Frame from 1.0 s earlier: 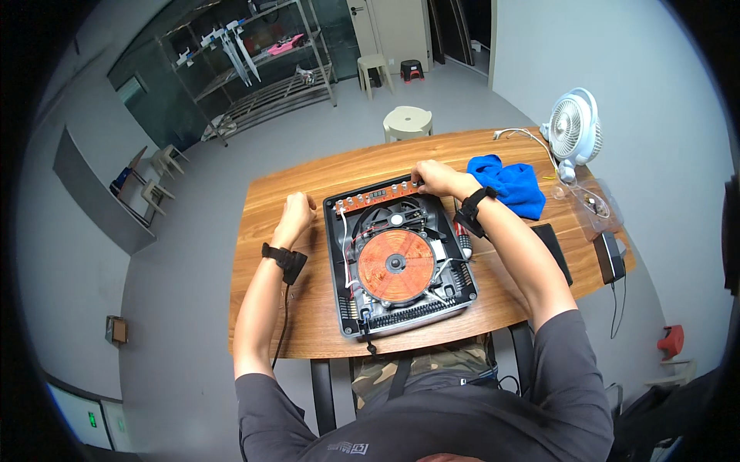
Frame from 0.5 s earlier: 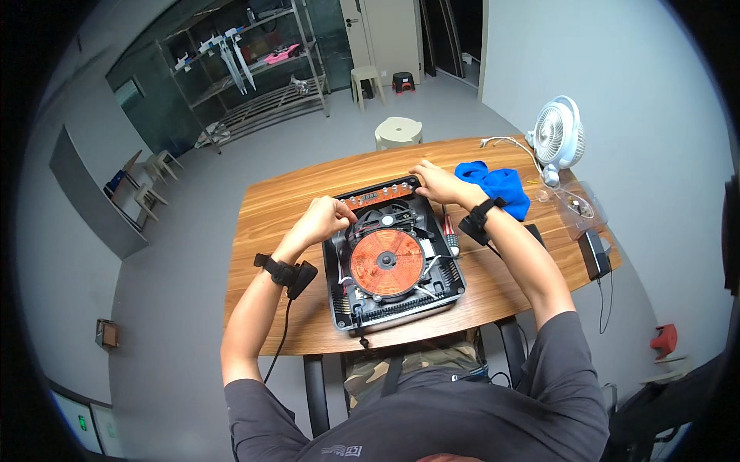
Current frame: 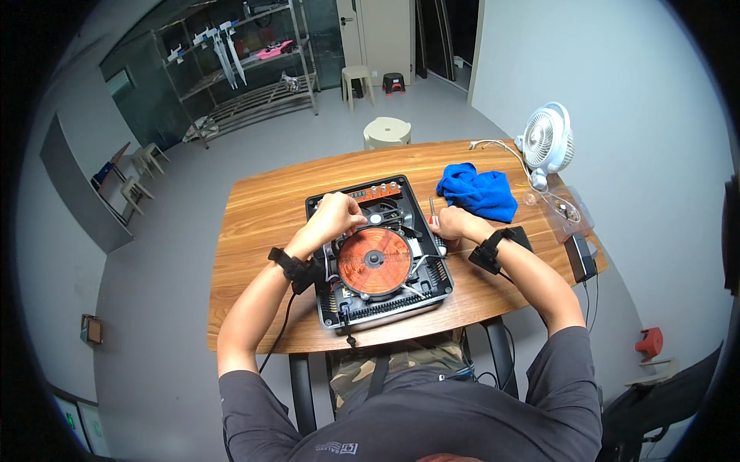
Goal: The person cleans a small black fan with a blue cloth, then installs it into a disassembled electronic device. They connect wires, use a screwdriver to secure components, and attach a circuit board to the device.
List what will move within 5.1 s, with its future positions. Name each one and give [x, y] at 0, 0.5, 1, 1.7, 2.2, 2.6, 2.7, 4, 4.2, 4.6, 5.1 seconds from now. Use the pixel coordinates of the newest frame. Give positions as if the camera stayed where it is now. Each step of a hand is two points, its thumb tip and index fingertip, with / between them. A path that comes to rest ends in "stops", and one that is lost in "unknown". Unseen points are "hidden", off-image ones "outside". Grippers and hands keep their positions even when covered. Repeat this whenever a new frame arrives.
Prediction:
red-handled screwdriver: [436, 224] [438, 207] [402, 207] [406, 208] [411, 205] [414, 201] [419, 188] [408, 161] [407, 161] stops
left hand: [363, 220]/[358, 222] [358, 217]/[355, 220] [354, 201]/[354, 199] [357, 204]/[357, 203] [361, 200]/[361, 204] [366, 203]/[367, 205] [364, 194]/[364, 188] [379, 201]/[379, 190] stops
right hand: [427, 225]/[444, 229] [438, 216]/[445, 215] [411, 216]/[409, 208] [413, 219]/[409, 207] [417, 216]/[411, 203] [423, 210]/[419, 199] [432, 197]/[432, 188] [413, 168]/[414, 152] [412, 168]/[415, 152] stops

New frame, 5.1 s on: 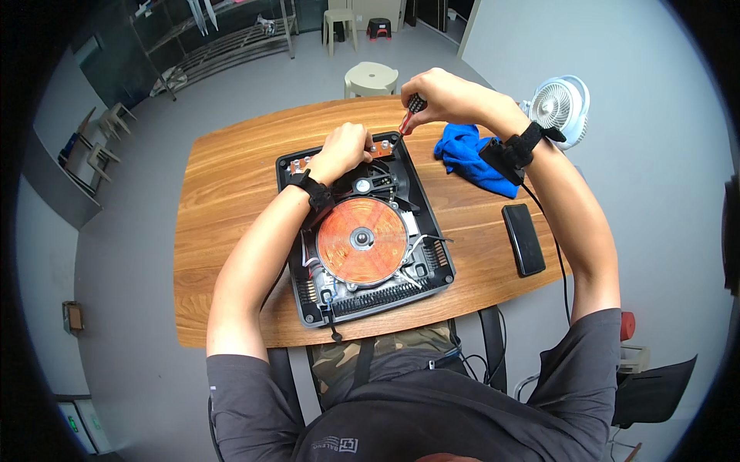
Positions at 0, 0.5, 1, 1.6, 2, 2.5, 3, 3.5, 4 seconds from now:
right hand: [409, 129]/[415, 107] [389, 115]/[403, 96] [391, 92]/[405, 89] [384, 100]/[411, 105] [391, 99]/[400, 85] [389, 95]/[402, 92] [386, 99]/[398, 90] [387, 97]/[399, 89] [389, 103]/[397, 95]

